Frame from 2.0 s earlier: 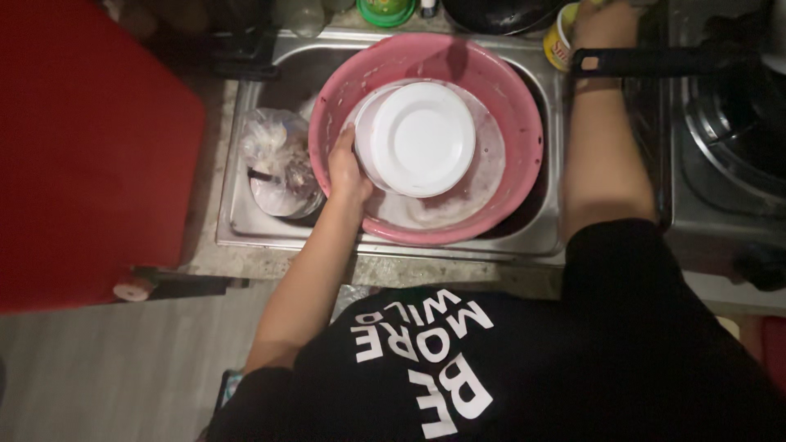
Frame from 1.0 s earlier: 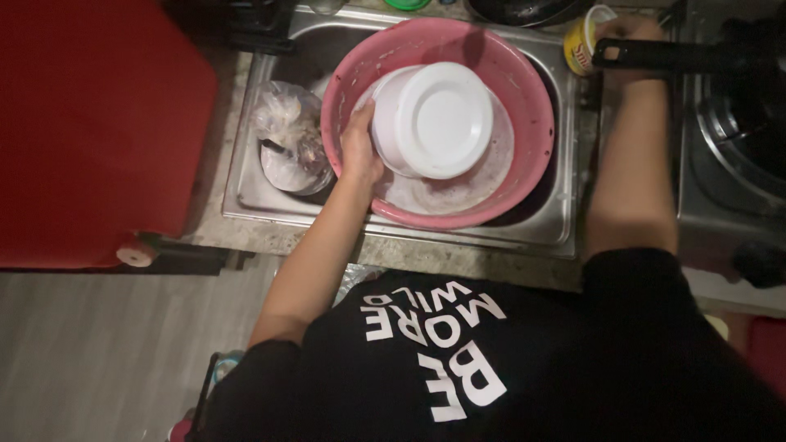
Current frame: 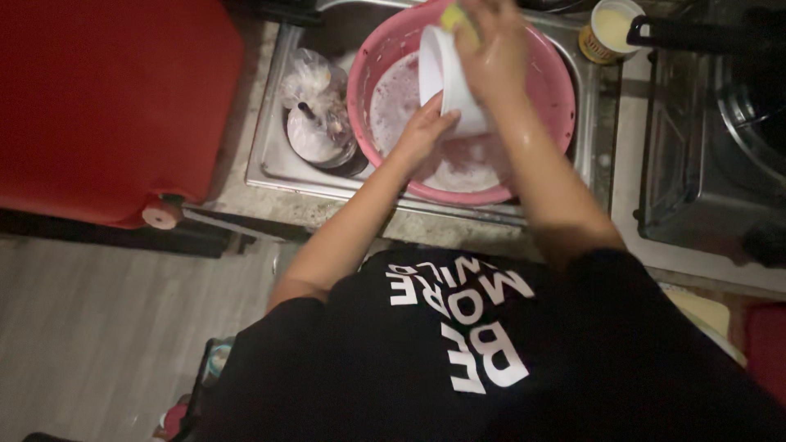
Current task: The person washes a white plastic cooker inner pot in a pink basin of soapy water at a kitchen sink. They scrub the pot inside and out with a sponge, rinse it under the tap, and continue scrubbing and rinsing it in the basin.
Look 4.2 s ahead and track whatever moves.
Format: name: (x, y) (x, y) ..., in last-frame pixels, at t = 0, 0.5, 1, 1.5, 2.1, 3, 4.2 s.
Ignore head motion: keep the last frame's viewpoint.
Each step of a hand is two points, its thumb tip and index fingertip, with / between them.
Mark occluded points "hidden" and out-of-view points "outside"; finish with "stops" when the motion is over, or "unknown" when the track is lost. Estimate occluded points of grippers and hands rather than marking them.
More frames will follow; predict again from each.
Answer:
white plastic pot: (452, 80) (438, 76) (436, 77) (456, 61) (467, 109) (478, 117) (486, 76)
yellow sponge: (457, 20) (451, 46) (420, 107) (437, 76) (459, 36) (466, 44) hidden
left hand: (453, 111)/(462, 85) (443, 112)/(447, 79) (406, 91)/(440, 80) (417, 88)/(438, 79) (444, 102)/(456, 90) (433, 100)/(451, 90) (412, 87)/(441, 76)
right hand: (449, 45)/(457, 20) (456, 68)/(461, 42) (427, 128)/(419, 101) (438, 112)/(436, 84) (454, 41)/(459, 46) (470, 46)/(465, 56) (416, 108)/(416, 92)

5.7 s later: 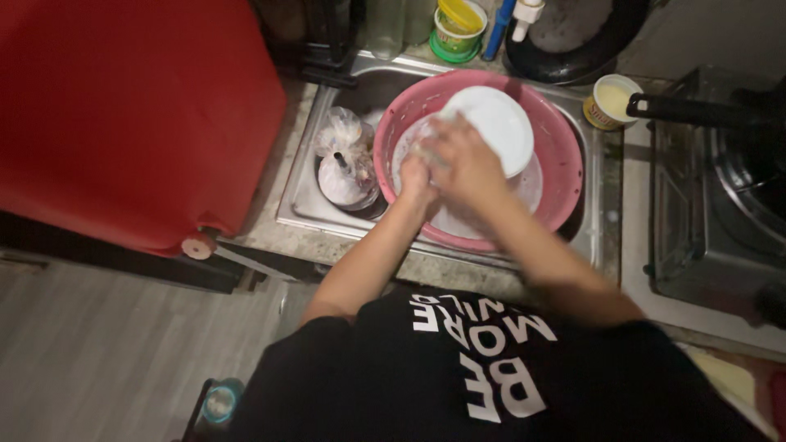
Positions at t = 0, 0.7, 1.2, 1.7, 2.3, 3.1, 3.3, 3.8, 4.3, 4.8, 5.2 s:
white plastic pot: (486, 133) (478, 151) (484, 133) (482, 148) (467, 124) (459, 115) (460, 104) (468, 117) (479, 141) (476, 110) (447, 104)
yellow sponge: (430, 150) (496, 85) (495, 97) (482, 97) (469, 139) (502, 102) (456, 149) (525, 90) (512, 89) (461, 116) (458, 123)
left hand: (419, 136)/(436, 129) (432, 133)/(447, 127) (472, 158)/(477, 133) (471, 169)/(479, 141) (461, 155)/(468, 130) (425, 115)/(458, 105) (417, 108)/(446, 100) (491, 183)/(496, 140) (476, 165)/(481, 134) (466, 150)/(472, 123) (426, 105)/(453, 106)
right hand: (440, 158)/(436, 137) (489, 91)/(497, 80) (488, 98)/(503, 70) (467, 113)/(479, 96) (468, 140)/(468, 114) (476, 132)/(476, 110) (458, 159)/(458, 132) (518, 105)/(530, 72) (483, 95)/(495, 88) (474, 117)/(480, 95) (464, 134)/(469, 104)

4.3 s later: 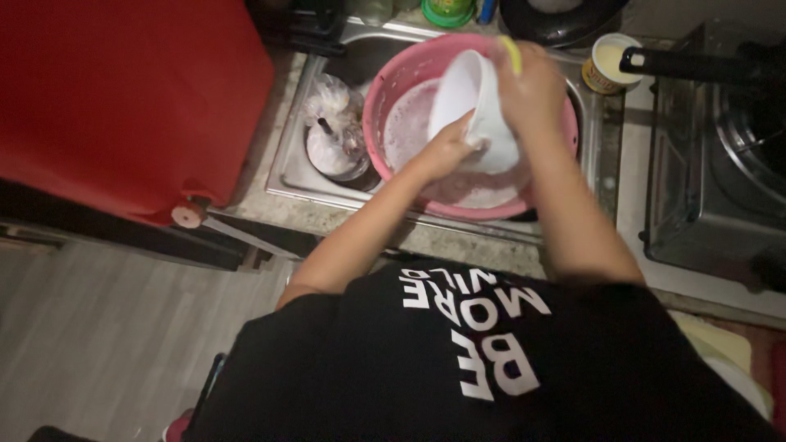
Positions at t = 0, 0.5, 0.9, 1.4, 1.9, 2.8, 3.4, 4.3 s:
white plastic pot: (479, 113) (475, 80) (444, 75) (449, 85) (466, 86) (472, 84) (465, 93) (456, 91)
yellow sponge: (511, 54) (458, 85) (456, 93) (492, 98) (504, 89) (456, 63) (501, 46) (503, 67)
left hand: (476, 139)/(481, 106) (465, 123)/(471, 94) (422, 77)/(451, 76) (418, 75)/(449, 67) (411, 66)/(446, 59) (465, 117)/(465, 101) (434, 73)/(460, 69) (481, 135)/(490, 108)
right hand: (480, 62)/(494, 54) (471, 86)/(477, 63) (462, 105)/(466, 73) (469, 113)/(474, 76) (496, 106)/(506, 71) (465, 75)/(473, 58) (467, 81)/(475, 47) (484, 83)/(501, 54)

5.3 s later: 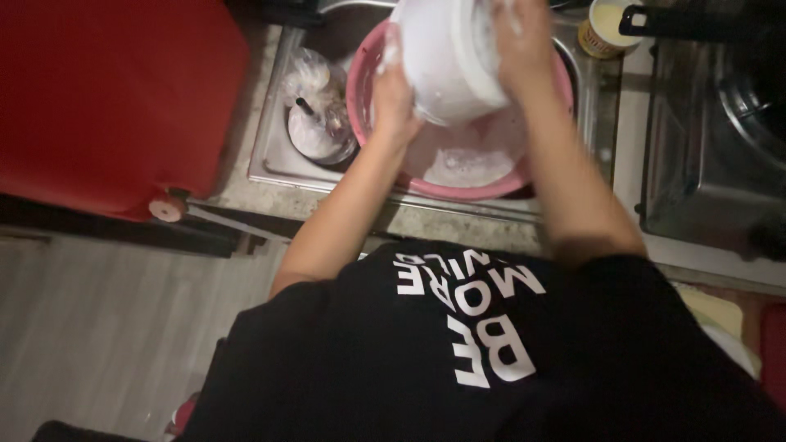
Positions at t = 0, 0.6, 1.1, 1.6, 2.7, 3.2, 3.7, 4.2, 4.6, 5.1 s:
white plastic pot: (448, 55) (425, 54) (471, 78) (465, 48) (474, 108) (485, 78) (482, 68) (490, 83) (472, 73) (472, 67)
yellow sponge: hidden (460, 81) (541, 38) (528, 70) (447, 136) (446, 136) (450, 104) (454, 110) (423, 107) (435, 120)
left hand: (387, 37)/(419, 37) (368, 46)/(397, 30) (452, 43)/(463, 43) (428, 86)/(390, 59) (416, 96)/(410, 71) (424, 78)/(421, 56) (422, 79)/(423, 59) (432, 80)/(431, 57) (409, 75)/(423, 63) (415, 74)/(423, 61)
right hand: (484, 22)/outside (447, 90)/(458, 32) (523, 62)/(544, 35) (501, 78)/(522, 61) (453, 144)/(453, 133) (436, 142)/(448, 132) (461, 114)/(460, 107) (462, 124)/(464, 120) (441, 129)/(437, 114) (446, 142)/(441, 121)

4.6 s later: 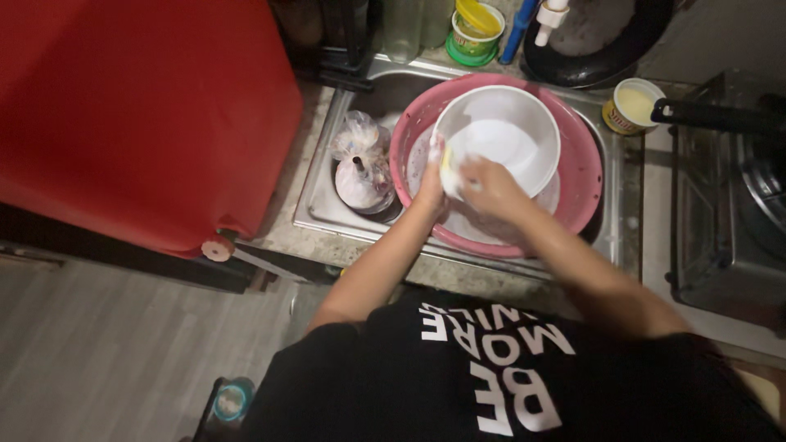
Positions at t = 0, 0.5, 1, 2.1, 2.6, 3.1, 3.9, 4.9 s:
white plastic pot: (496, 142) (496, 138) (517, 129) (494, 137) (526, 141) (510, 146) stops
yellow sponge: (450, 168) (462, 182) (472, 118) (453, 167) (496, 128) (490, 127) (482, 125) hidden
left hand: (439, 140)/(451, 130) (444, 139)/(451, 128) (463, 147)/(462, 135) (435, 143)/(455, 138) (467, 153)/(457, 137) (472, 161)/(450, 123) (471, 161)/(464, 145) (465, 162)/(451, 136)
right hand: (465, 189)/(462, 175) (471, 202)/(467, 182) (461, 140)/(464, 128) (449, 185)/(457, 161) (473, 146)/(476, 134) (471, 177)/(470, 171) (495, 127)/(499, 122) (505, 142)/(507, 132)

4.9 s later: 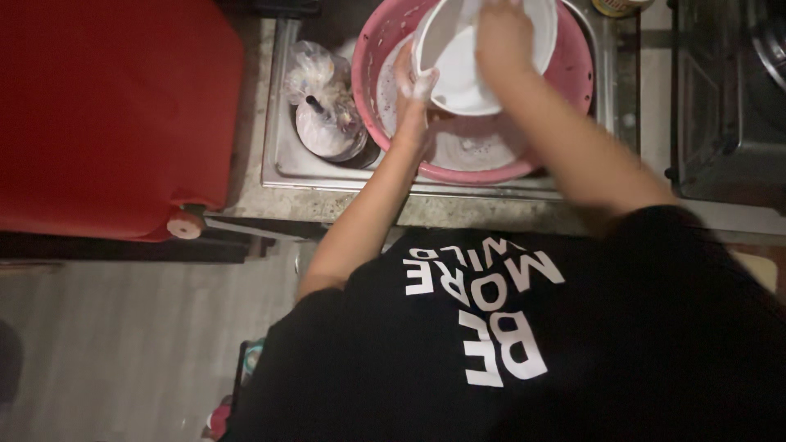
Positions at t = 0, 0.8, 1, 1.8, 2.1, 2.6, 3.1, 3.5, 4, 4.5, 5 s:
white plastic pot: (484, 49) (477, 25) (473, 23) (457, 23) (459, 25) (463, 2) (461, 13) (462, 14) (460, 15) (461, 11) (425, 4)
yellow sponge: hidden (471, 23) (499, 11) outside stops
left hand: (431, 75)/(412, 45) (436, 65)/(409, 35) (434, 58)/(404, 25) (411, 54)/(394, 41) (408, 49)/(402, 37) (410, 32)/(407, 21) (409, 37)/(401, 32) (421, 38)/(404, 27) (415, 36)/(407, 31) (419, 39)/(406, 28) (432, 41)/(376, 20)
right hand: (478, 42)/(479, 28) (473, 52)/(478, 41) (447, 79)/(445, 78) outside outside outside outside outside outside outside outside

